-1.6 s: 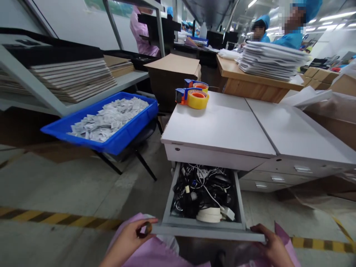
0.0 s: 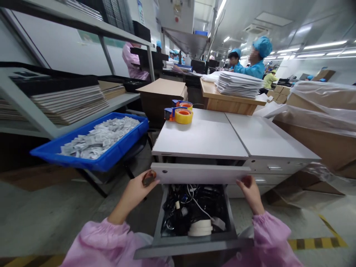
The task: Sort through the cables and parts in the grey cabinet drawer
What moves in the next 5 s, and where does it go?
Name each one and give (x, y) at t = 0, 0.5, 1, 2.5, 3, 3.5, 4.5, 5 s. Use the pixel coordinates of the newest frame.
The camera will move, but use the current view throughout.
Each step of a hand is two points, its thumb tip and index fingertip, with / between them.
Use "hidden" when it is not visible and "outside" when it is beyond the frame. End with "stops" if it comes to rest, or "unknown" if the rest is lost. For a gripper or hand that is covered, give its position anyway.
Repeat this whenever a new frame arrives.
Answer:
grey drawer with keyhole: (200, 171) (198, 206) stops
small amber tape roll: (149, 178) (153, 180) (161, 182) (261, 203) (232, 190) hidden hidden hidden
printed paper sheet: hidden (197, 190) (197, 190) (203, 194) (200, 193) (199, 194) (201, 194) (198, 192)
right hand: (237, 179)/(243, 178) (258, 236)/(257, 229) (264, 224)/(242, 203) (257, 201)/(256, 204) (235, 204)/(231, 202) unknown

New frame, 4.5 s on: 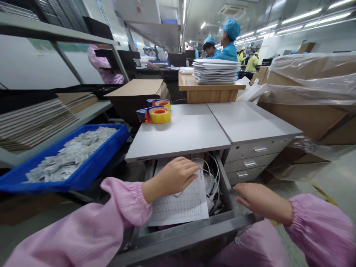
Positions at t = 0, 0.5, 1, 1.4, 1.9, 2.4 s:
printed paper sheet: (179, 194) (178, 193) (179, 194) (175, 190) (169, 197) (160, 189)
white chargers with cables: (210, 199) (210, 199) (210, 199) (210, 199) (200, 210) (154, 229)
left hand: (197, 177)/(200, 172) (164, 230)/(171, 196) (174, 204)/(173, 205) (204, 230)/(202, 221) (173, 187)/(179, 188) (164, 171)/(171, 173)
right hand: (234, 198)/(231, 196) (201, 206)/(201, 203) (223, 177)/(222, 180) (214, 187)/(212, 188) (215, 205)/(206, 196) (179, 212)/(170, 202)

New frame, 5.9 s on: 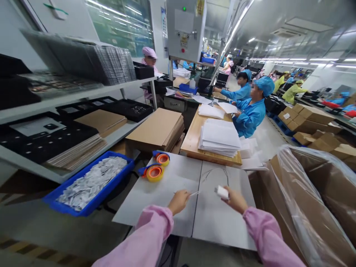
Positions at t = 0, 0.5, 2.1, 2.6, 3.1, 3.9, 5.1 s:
printed paper sheet: (166, 252) (136, 255) outside outside outside outside outside
white chargers with cables: (222, 192) (212, 207) (209, 217) stops
left hand: (189, 198)/(191, 199) outside/(164, 252) outside (130, 243)/(134, 242) (143, 237)/(144, 230) outside/(115, 259) outside
right hand: (225, 200)/(223, 191) (219, 223)/(218, 203) outside outside outside outside unknown

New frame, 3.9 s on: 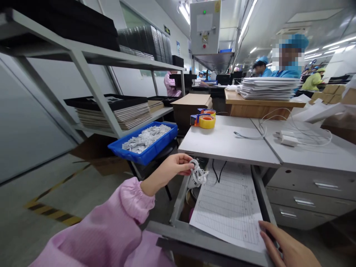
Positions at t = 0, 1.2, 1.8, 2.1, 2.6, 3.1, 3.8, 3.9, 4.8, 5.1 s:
coiled white cable: (198, 173) (180, 209) (181, 210) (182, 210) (193, 188) (203, 169) stops
white wired earphones: hidden hidden (234, 165) (240, 170) (249, 171) (254, 170) (264, 167) (263, 167) (249, 178) (246, 195)
left hand: (196, 165)/(192, 162) (180, 199)/(182, 195) (182, 199)/(184, 196) (183, 199)/(184, 195) (195, 179)/(194, 177) (233, 191)/(242, 225) (234, 216)/(236, 213) (234, 208)/(234, 208) (234, 200)/(236, 191) (239, 199)/(236, 191)

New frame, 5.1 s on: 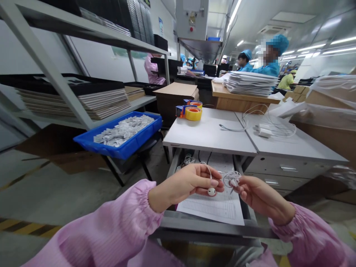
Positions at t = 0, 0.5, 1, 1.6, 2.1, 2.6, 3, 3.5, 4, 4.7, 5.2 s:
white wired earphones: (228, 181) (227, 184) (224, 189) (226, 188) (225, 192) (227, 191) (225, 190) (227, 191) (225, 193) (227, 197) (215, 185)
left hand: (222, 185)/(220, 178) (226, 193)/(228, 187) (226, 188)/(224, 191) (228, 189)/(222, 193) (227, 188)/(221, 191) (229, 191)/(219, 193) (227, 187)/(221, 191) (228, 189)/(222, 193) (229, 193)/(223, 194) (229, 194)/(223, 195) (227, 190)/(221, 184)
right hand: (233, 180)/(234, 181) (230, 186)/(227, 187) (230, 190)/(224, 196) (232, 186)/(233, 192) (246, 196)/(252, 188) (236, 208)/(227, 201) (236, 202)/(231, 203) (232, 214)/(222, 209) (229, 211)/(218, 206) (227, 211)/(220, 207) (222, 190)/(214, 181)

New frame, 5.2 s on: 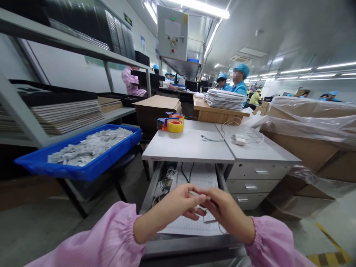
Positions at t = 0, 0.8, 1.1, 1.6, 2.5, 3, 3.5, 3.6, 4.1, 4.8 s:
printed paper sheet: (195, 191) (195, 191) (183, 204) (196, 186) (198, 174) (203, 175) (207, 169) (207, 171) (206, 173) (200, 183)
white wired earphones: (200, 199) (212, 138) stops
left hand: (209, 199)/(203, 195) (147, 228)/(154, 220) (167, 238)/(167, 221) (169, 190)/(173, 181) (181, 185)/(187, 182) unknown
right hand: (205, 200)/(196, 193) (208, 183)/(207, 176) (219, 224)/(219, 201) (226, 194)/(223, 187) (229, 180)/(225, 174) (229, 175)/(223, 173) (230, 173)/(223, 168) (230, 173)/(223, 169) (231, 175)/(228, 172) (227, 187)/(226, 181)

